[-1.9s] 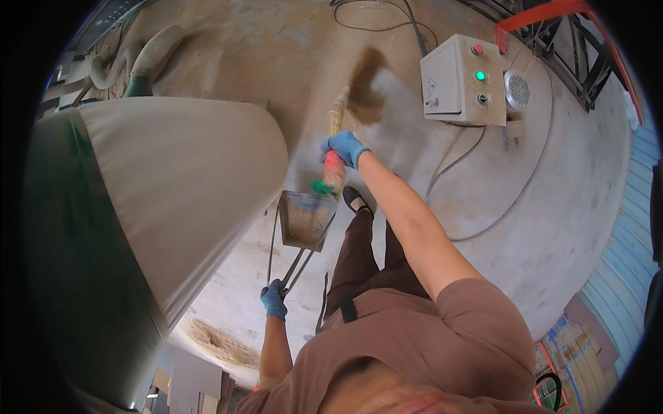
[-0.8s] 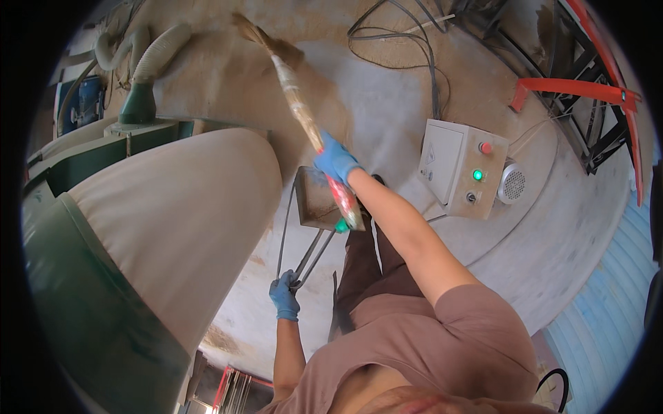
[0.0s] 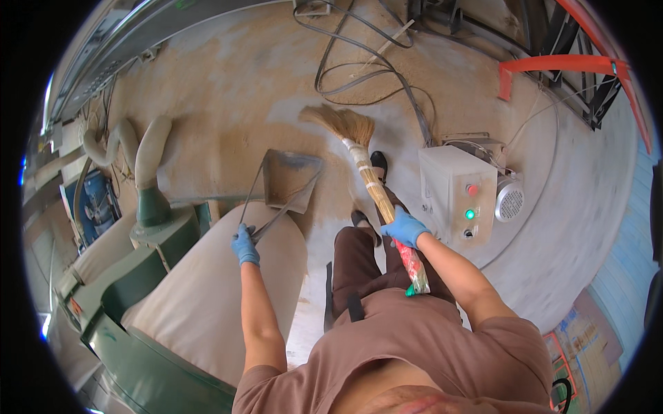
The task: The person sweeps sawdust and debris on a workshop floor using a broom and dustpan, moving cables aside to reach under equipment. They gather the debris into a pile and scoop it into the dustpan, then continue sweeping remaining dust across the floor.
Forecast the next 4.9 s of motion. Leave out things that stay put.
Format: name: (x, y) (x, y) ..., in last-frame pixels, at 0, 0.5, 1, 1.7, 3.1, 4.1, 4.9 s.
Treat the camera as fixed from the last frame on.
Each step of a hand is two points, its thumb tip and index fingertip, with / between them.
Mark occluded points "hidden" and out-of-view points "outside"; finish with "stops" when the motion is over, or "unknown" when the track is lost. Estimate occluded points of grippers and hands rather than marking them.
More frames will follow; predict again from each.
straw broom with red handle: (367, 172) (378, 167) (384, 160) (380, 164) (401, 172) (504, 171) (465, 117)
long-handled metal dustpan: (288, 188) (286, 169) stops
bunch of dark power cables: (365, 68) (365, 68) (365, 68) (369, 81) (322, 114) (349, 84) (350, 87)
thin wooden strip: (387, 45) (387, 45) (387, 45) (387, 45) (357, 100) hidden (425, 56)
left hand: (241, 222)/(246, 229) (245, 156)/(221, 149) (359, 69)/(351, 62) (364, 66)/(360, 63) (314, 125)/(310, 125) (333, 97)/(327, 101) (335, 101)/(326, 102)
right hand: (387, 231)/(395, 214) (404, 239)/(405, 234) (405, 233)/(406, 234) (405, 226)/(401, 229) (409, 251)/(410, 246) (480, 240)/(475, 239) (450, 140)/(440, 145)

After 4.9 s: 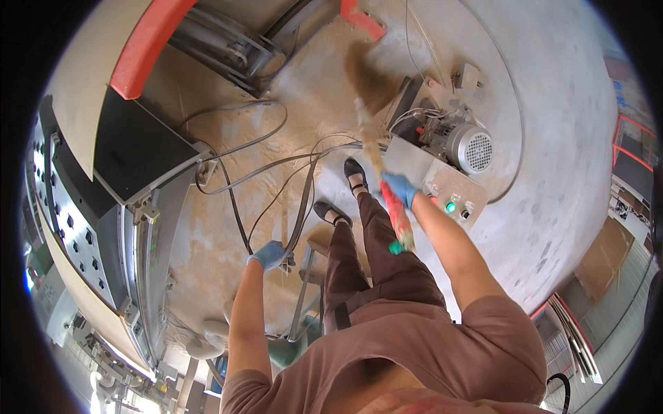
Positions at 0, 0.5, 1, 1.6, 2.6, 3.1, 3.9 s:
straw broom with red handle: (370, 135) (364, 127) (320, 148) (393, 146) (343, 116) (337, 194) (394, 299)
bunch of dark power cables: (288, 236) (288, 253) (297, 260) (300, 276) (305, 280) (295, 265) (307, 168)
thin wooden strip: (285, 215) (279, 229) (277, 233) (289, 262) (289, 265) hidden hidden
left hand: (293, 253)/(290, 256) (295, 264)/(290, 264) (298, 266)/(294, 267) (301, 283)/(293, 285) (304, 286)/(299, 287) (297, 273)/(295, 280) (315, 172)/(312, 180)
right hand: (380, 172)/(378, 181) (398, 191)/(396, 179) (350, 192)/(350, 191) (417, 188)/(414, 181) (347, 145)/(350, 145) (380, 238)/(373, 221) (434, 355)/(427, 337)

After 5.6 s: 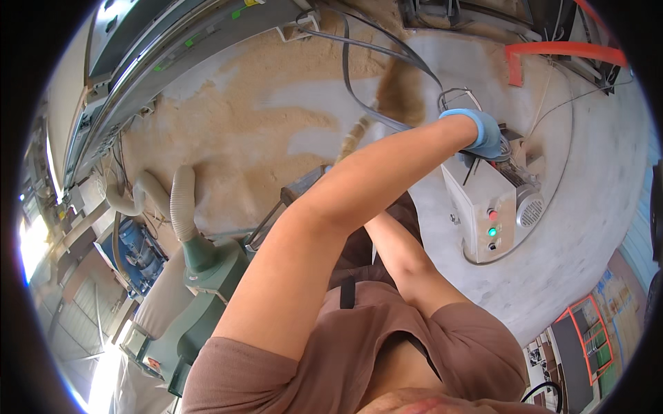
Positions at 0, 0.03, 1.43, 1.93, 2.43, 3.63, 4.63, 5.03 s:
straw broom with red handle: (354, 137) (349, 134) (330, 159) (317, 150) (343, 158) (416, 24) outside outside
bunch of dark power cables: (414, 88) (414, 87) (385, 129) (369, 109) (365, 118) (345, 80) stops
thin wooden strip: hidden hidden (382, 104) (398, 82) (397, 114) (216, 111) (313, 150) (328, 143)
left hand: (491, 150)/(477, 147) (489, 150)/(475, 147) (386, 142)/(382, 139) (407, 103)/(403, 108) (377, 150)/(375, 148) (265, 139)/(267, 136) (341, 179)/(340, 179) (342, 166)/(342, 168)
right hand: (344, 170)/(341, 168) (339, 171)/(336, 170) (341, 224)/(329, 216) (343, 224)/(348, 215) (359, 222)/(365, 208) (453, 125)/(454, 122) outside (409, 2)/outside

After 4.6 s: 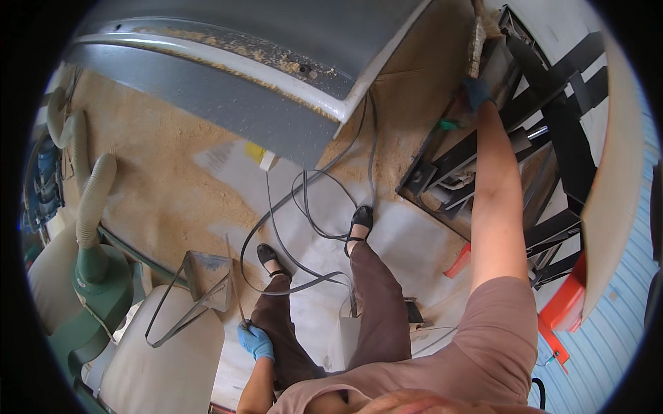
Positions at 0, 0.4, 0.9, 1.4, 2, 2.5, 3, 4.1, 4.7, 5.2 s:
straw broom with red handle: (478, 36) (434, 130) (440, 148) (443, 112) (366, 267) (452, 93) (402, 237) (412, 259) (381, 243) (366, 317)
thin wooden strip: (234, 277) (250, 282) (258, 272) (263, 276) (239, 275) (267, 281) (264, 276) (268, 302) (274, 315) (275, 304)
left hand: (249, 326)/(248, 323) (255, 318)/(254, 316) (257, 320)/(256, 318) (260, 323)/(258, 320) (236, 318)/(235, 315) (253, 328)/(251, 324) (252, 320)/(251, 319) (236, 335)/(234, 331) (247, 342)/(245, 338) (243, 336)/(240, 332)
right hand: (459, 82)/(456, 82) (427, 205)/(439, 179) (424, 263)/(440, 238) (436, 165)/(435, 168) (371, 353)/(370, 341) (423, 140)/(426, 141) (425, 316)/(428, 292) (380, 341)/(399, 318) (375, 306)/(373, 302) (339, 403)/(352, 387)

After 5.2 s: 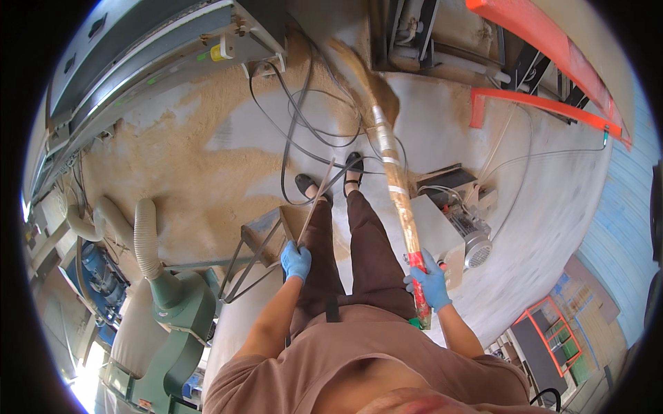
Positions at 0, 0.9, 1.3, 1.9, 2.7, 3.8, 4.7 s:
straw broom with red handle: (391, 160) (416, 170) (417, 182) (416, 180) (406, 168) (404, 167) (372, 169)
bunch of dark power cables: (316, 129) (316, 129) (327, 133) (307, 133) (269, 163) (269, 160) (290, 142)
thin wooden strip: (316, 202) (378, 121) (363, 108) (335, 99) hidden (298, 153) (330, 132)
left hand: (301, 247)/(298, 247) (341, 110)/(344, 102) (340, 97)/(347, 88) (308, 104)/(311, 92) (266, 147)/(271, 147) (273, 140)/(270, 136) (293, 135)/(291, 134)
right hand: (412, 269)/(421, 249) (412, 220)/(415, 218) (409, 228)/(420, 219) (406, 229)/(418, 220) (397, 219)/(408, 206) (396, 217)/(407, 207) (375, 225)/(380, 210)

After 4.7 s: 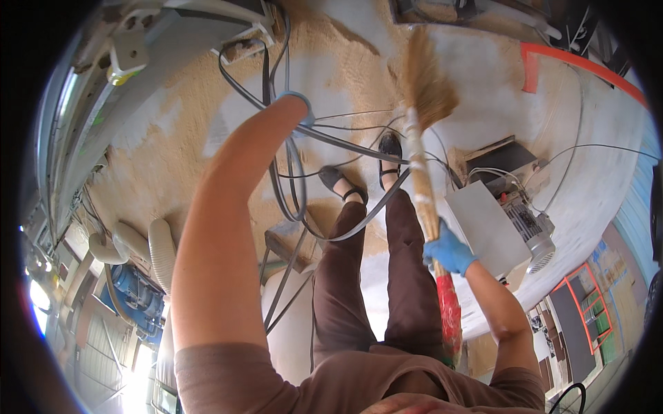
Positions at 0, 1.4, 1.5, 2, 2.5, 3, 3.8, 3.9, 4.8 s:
straw broom with red handle: (418, 166) outside outside (381, 140) (422, 131) (401, 8) (439, 168) (465, 178) (383, 212)
bunch of dark power cables: (300, 135) (295, 142) (296, 142) (299, 135) (300, 134) (300, 139) (297, 138) (301, 136) (282, 162)
thin wooden strip: (352, 114) (349, 115) (347, 116) (339, 124) (331, 132) (328, 131) (349, 143) (345, 135) hidden
left hand: (302, 127)/(299, 124) (309, 142)/(310, 138) (309, 142)/(310, 139) (313, 141)/(314, 134) (310, 136)/(310, 133) (306, 141)/(305, 137) (305, 132)/(304, 127) (308, 127)/(306, 124) (293, 151)/(281, 141)
right hand: (428, 248)/(433, 221) (367, 32)/(365, 2) (394, 41)/(382, 10) (448, 201)/(429, 168) (493, 218)/(483, 182) (423, 43)/(423, 31) (474, 258)/(477, 234) (479, 254)/(481, 233) (438, 260)/(421, 267)

